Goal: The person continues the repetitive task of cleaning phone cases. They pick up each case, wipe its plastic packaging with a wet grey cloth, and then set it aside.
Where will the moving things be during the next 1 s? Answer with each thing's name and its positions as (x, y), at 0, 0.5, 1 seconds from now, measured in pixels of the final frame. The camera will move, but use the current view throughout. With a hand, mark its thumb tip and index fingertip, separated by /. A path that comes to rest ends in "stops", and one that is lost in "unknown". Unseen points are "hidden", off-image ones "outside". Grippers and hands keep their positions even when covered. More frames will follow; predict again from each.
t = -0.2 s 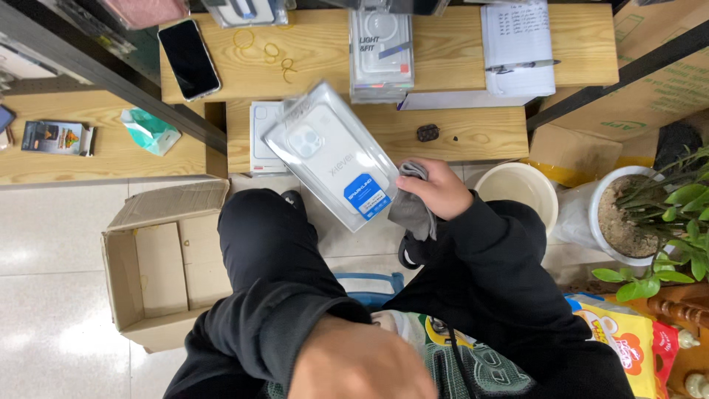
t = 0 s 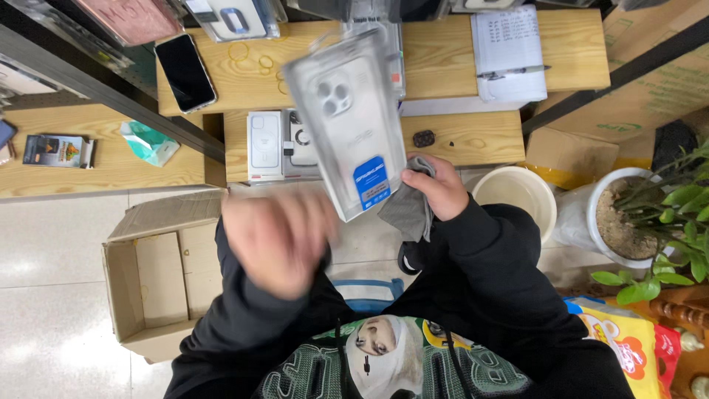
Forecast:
clear boxed phone case with blue label: (347, 124) (329, 132) (342, 140)
left hand: (270, 245)/(279, 263) (278, 119)/(308, 109) (306, 128)/(346, 113)
right hand: (403, 175)/(399, 166) (391, 180)/(385, 176) (395, 165)/(389, 170)

